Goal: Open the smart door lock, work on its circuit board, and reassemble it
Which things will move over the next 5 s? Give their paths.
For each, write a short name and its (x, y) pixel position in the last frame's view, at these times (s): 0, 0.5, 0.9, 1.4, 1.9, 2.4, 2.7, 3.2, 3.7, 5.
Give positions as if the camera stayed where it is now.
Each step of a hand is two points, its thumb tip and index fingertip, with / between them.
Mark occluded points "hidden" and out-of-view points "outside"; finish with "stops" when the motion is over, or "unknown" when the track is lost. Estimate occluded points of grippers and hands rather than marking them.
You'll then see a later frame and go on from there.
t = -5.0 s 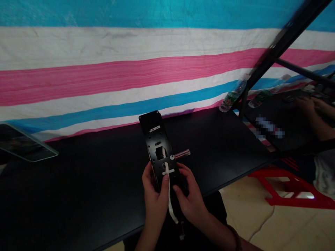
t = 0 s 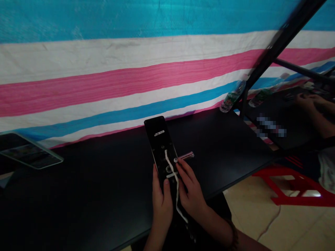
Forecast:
black smart door lock with white cable: (167, 171) (169, 170) (169, 170) (170, 171) (170, 172) (170, 172) (170, 172) (170, 172) (170, 172) (173, 159)
screwdriver with purple and red handle: hidden hidden hidden (214, 167) (265, 153) (251, 156) (245, 161) (241, 163) (233, 158) (238, 160)
left hand: (165, 178)/(154, 165) (168, 176)/(155, 167) (170, 175)/(155, 165) (174, 179)/(155, 168) (130, 178)/(131, 172) (133, 175)/(134, 176) (133, 177)/(133, 172) (136, 170)/(136, 169) (142, 172)/(140, 171) (174, 181)/(167, 168)
right hand: (180, 180)/(176, 163) (188, 178)/(183, 168) (192, 179)/(186, 170) (219, 164)/(211, 158) (252, 155)/(248, 151) (255, 158)/(245, 157) (253, 161)/(240, 158) (248, 163)/(236, 160) (238, 160)/(225, 156) (245, 159)/(236, 158)

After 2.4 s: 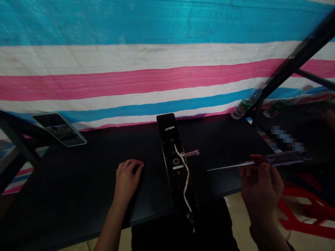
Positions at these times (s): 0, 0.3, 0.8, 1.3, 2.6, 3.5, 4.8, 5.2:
black smart door lock with white cable: (177, 166) (177, 166) (177, 166) (177, 166) (180, 155) (171, 159) (173, 161) (173, 161)
screwdriver with purple and red handle: (259, 161) (252, 165) (248, 166) (240, 159) (245, 165) (194, 187) (209, 168) (245, 178)
left hand: (142, 164)/(143, 165) (143, 166)/(142, 162) (145, 160)/(145, 160) (152, 162)/(149, 161) (179, 176)/(173, 163) (165, 180)/(161, 169) (193, 178)/(193, 174) (180, 182)/(184, 181)
right hand: (263, 163)/(253, 161) (260, 165)/(248, 161) (255, 166)/(243, 162) (245, 161)/(232, 156) (253, 165)/(244, 163) (192, 195)/(194, 196) (195, 175)/(192, 178) (246, 185)/(218, 168)

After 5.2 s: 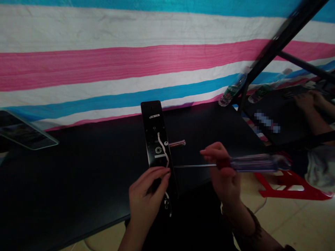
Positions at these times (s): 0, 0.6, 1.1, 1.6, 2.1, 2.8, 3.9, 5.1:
screwdriver with purple and red handle: (228, 165) (242, 160) (237, 173) (227, 160) (238, 165) (213, 149) (239, 112) (173, 73)
left hand: (166, 174)/(169, 173) (166, 173)/(169, 171) (163, 174)/(167, 175) (161, 175)/(165, 176) (155, 174)/(161, 176) (156, 186)/(159, 185) (152, 120)/(145, 112) (150, 120)/(145, 112)
right hand: (229, 171)/(203, 157) (244, 159)/(222, 161) (204, 178)/(205, 179) (202, 163)/(200, 168) (205, 169)/(197, 172) (212, 143)/(202, 155) (219, 107)/(207, 113) (159, 79)/(164, 91)

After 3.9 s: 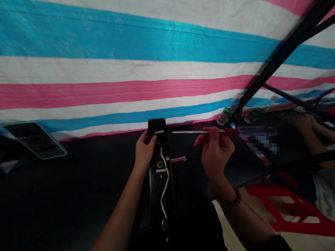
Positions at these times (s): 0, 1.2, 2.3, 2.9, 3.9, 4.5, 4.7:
screwdriver with purple and red handle: (230, 132) (178, 99) (170, 100) (170, 97) (173, 101) (173, 106) (182, 107)
left hand: (157, 135)/(151, 128) (156, 136)/(152, 128) (156, 136)/(151, 129) (155, 136)/(150, 130) (155, 136)/(150, 129) (155, 136)/(150, 130) (145, 135)/(148, 131)
right hand: (214, 128)/(205, 132) (167, 103)/(170, 111) (159, 106)/(162, 109) (158, 106)/(162, 108) (163, 110)/(164, 111) (162, 112)/(166, 115) (166, 111)/(171, 113)

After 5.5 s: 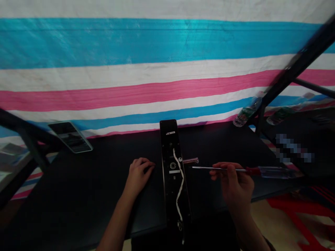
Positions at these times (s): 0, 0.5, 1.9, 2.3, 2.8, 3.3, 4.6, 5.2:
screwdriver with purple and red handle: (251, 171) (236, 170) (243, 200) (237, 189) (216, 173) (201, 169) (198, 153) (232, 163)
left hand: (152, 166)/(154, 166) (153, 168)/(156, 168) (166, 193)/(167, 195) (166, 186)/(166, 187) (161, 173)/(152, 162) (167, 175)/(163, 166) (170, 184)/(162, 168) (170, 181)/(168, 166)
right hand: (228, 165)/(221, 168) (216, 167)/(210, 169) (210, 202)/(202, 200) (206, 189)/(198, 189) (191, 170)/(186, 170) (180, 168)/(177, 170) (174, 159)/(177, 163) (210, 157)/(208, 160)

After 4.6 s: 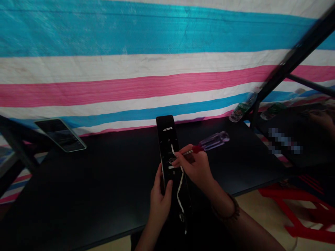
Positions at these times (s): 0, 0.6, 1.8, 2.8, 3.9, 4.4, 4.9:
screwdriver with purple and red handle: (198, 148) (231, 156) (230, 153) (226, 155) stops
left hand: (170, 179)/(161, 165) (170, 176)/(167, 162) (168, 176)/(168, 165) unknown
right hand: (174, 154)/(177, 158) (209, 151)/(207, 154) (215, 150)/(214, 154) (212, 154)/(211, 159) stops

